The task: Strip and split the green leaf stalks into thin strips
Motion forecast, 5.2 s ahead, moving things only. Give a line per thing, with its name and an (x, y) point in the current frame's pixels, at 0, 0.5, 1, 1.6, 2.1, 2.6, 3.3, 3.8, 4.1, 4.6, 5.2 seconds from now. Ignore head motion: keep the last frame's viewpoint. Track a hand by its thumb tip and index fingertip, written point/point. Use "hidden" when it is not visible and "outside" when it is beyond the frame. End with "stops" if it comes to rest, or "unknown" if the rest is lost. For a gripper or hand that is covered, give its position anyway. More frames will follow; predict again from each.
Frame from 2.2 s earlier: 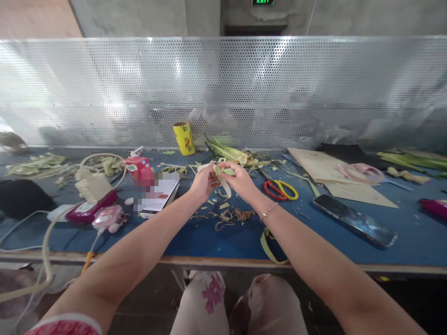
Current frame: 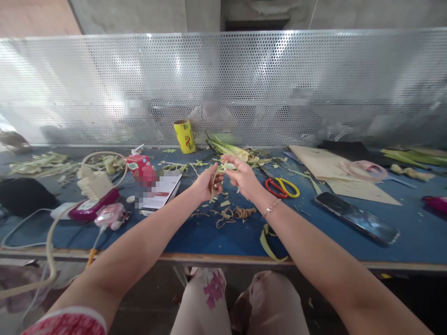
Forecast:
left hand: (217, 164)/(221, 173) (220, 169)/(214, 173) (225, 170)/(220, 172) (220, 164)/(225, 170) (220, 165)/(218, 169) (218, 162)/(217, 167) (213, 158)/(207, 167) (217, 160)/(212, 166) (220, 159)/(213, 166) (208, 154)/(204, 164) (213, 157)/(206, 165)
right hand: (223, 170)/(220, 157) (226, 168)/(224, 156) (233, 164)/(234, 152) (234, 163)/(234, 151) (225, 168)/(223, 160) (224, 168)/(224, 168) (219, 171)/(219, 169) (225, 165)/(225, 163) (229, 162)/(229, 159) (223, 163)/(224, 160) (228, 164)/(229, 161)

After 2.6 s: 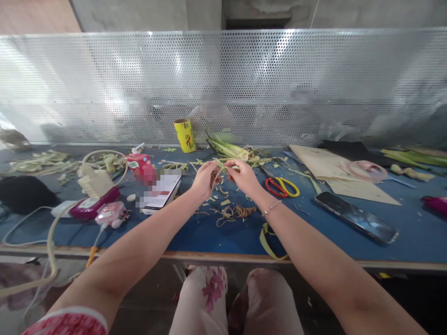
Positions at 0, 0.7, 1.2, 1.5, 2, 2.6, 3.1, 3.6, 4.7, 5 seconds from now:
left hand: (219, 161)/(217, 167) (213, 157)/(207, 166) (218, 159)/(213, 165) (220, 158)/(213, 165) (209, 153)/(204, 163) (213, 156)/(206, 164) (211, 153)/(212, 149) (219, 174)/(229, 174) (218, 166)/(222, 158) (223, 169)/(222, 160)
right hand: (225, 167)/(225, 167) (219, 170)/(219, 168) (226, 164)/(225, 162) (229, 161)/(230, 158) (224, 162)/(225, 159) (228, 163)/(229, 160) (228, 171)/(228, 169) (231, 168)/(231, 165) (236, 165)/(235, 160) (236, 166)/(235, 161)

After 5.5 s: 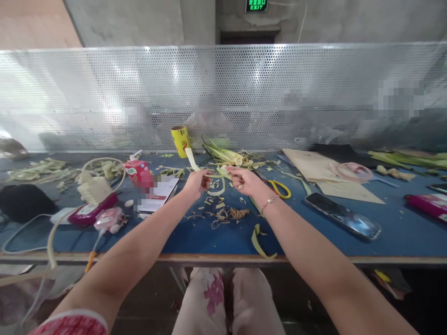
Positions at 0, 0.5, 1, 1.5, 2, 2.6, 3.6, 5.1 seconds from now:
left hand: (208, 170)/(210, 173) (213, 167)/(209, 167) (212, 179)/(224, 172) (215, 184)/(221, 176) (226, 180)/(224, 175) (214, 176)/(211, 174) (215, 178)/(214, 170) (212, 173)/(210, 174)
right hand: (229, 172)/(227, 167) (228, 170)/(227, 164) (223, 171)/(226, 169) (219, 173)/(223, 170) (227, 172)/(229, 167) (211, 182)/(217, 184) (225, 173)/(231, 182) (215, 186)/(206, 168)

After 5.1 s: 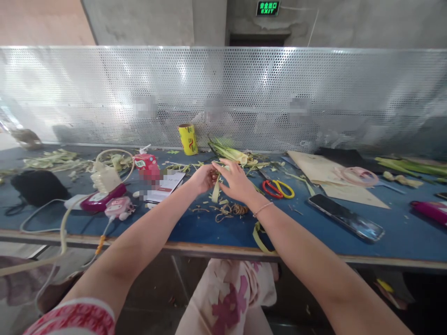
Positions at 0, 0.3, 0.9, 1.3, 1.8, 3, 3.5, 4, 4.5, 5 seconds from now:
pale green split leaf strip: (218, 175) (225, 173) (229, 175) (226, 175) (224, 169) (231, 175) (226, 172) (229, 173) stops
left hand: (218, 168)/(216, 170) (221, 175)/(216, 174) (231, 176)/(224, 179) (224, 173)/(219, 174) (221, 168)/(217, 169) (235, 172)/(230, 179) (226, 167)/(218, 176) (231, 173)/(223, 181) (229, 173)/(224, 177) (229, 178)/(225, 183)
right hand: (219, 181)/(212, 163) (228, 165)/(224, 170) (229, 166)/(229, 174) (223, 179)/(222, 179) (231, 170)/(230, 172) (228, 169)/(232, 166) (228, 164)/(228, 170) (226, 166)/(231, 168) (230, 160)/(233, 164) (231, 158)/(232, 165)

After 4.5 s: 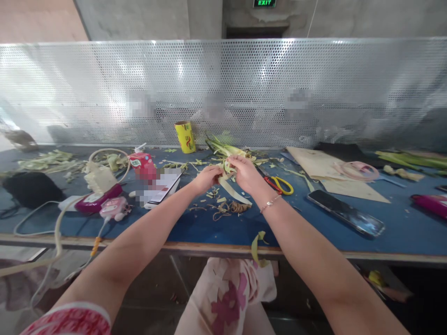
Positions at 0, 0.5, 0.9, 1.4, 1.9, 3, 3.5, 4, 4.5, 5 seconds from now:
left hand: (226, 171)/(222, 175) (226, 176)/(222, 181) (228, 177)/(224, 174) (223, 175)/(226, 168) (222, 167)/(225, 162) (220, 163)/(223, 162) (222, 166)/(223, 162) (223, 165)/(221, 166) (228, 169)/(222, 171) (230, 171)/(221, 172)
right hand: (227, 157)/(230, 162) (227, 155)/(229, 162) (222, 164)/(226, 168) (225, 166)/(231, 169) (226, 164)/(233, 168) (225, 160)/(229, 165) (224, 160)/(229, 165) (234, 151)/(234, 159) (225, 158)/(229, 167) (224, 162)/(228, 168)

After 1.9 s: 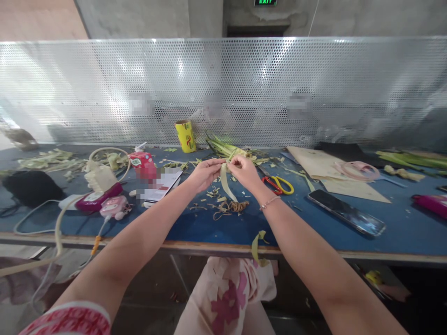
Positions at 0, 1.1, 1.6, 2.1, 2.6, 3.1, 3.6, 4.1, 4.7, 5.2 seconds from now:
left hand: (222, 166)/(225, 162) (220, 163)/(223, 161) (223, 165)/(224, 161) (223, 164)/(221, 165) (228, 168)/(222, 170) (230, 170)/(222, 171) (225, 166)/(218, 168) (201, 157)/(197, 159) (211, 157)/(221, 166) (218, 155)/(220, 168)
right hand: (226, 164)/(233, 167) (225, 159)/(229, 165) (225, 159)/(229, 164) (235, 151)/(234, 158) (225, 158)/(229, 167) (224, 161)/(228, 168) (228, 164)/(230, 169) (234, 154)/(235, 162) (239, 152)/(239, 159) (229, 156)/(227, 161)

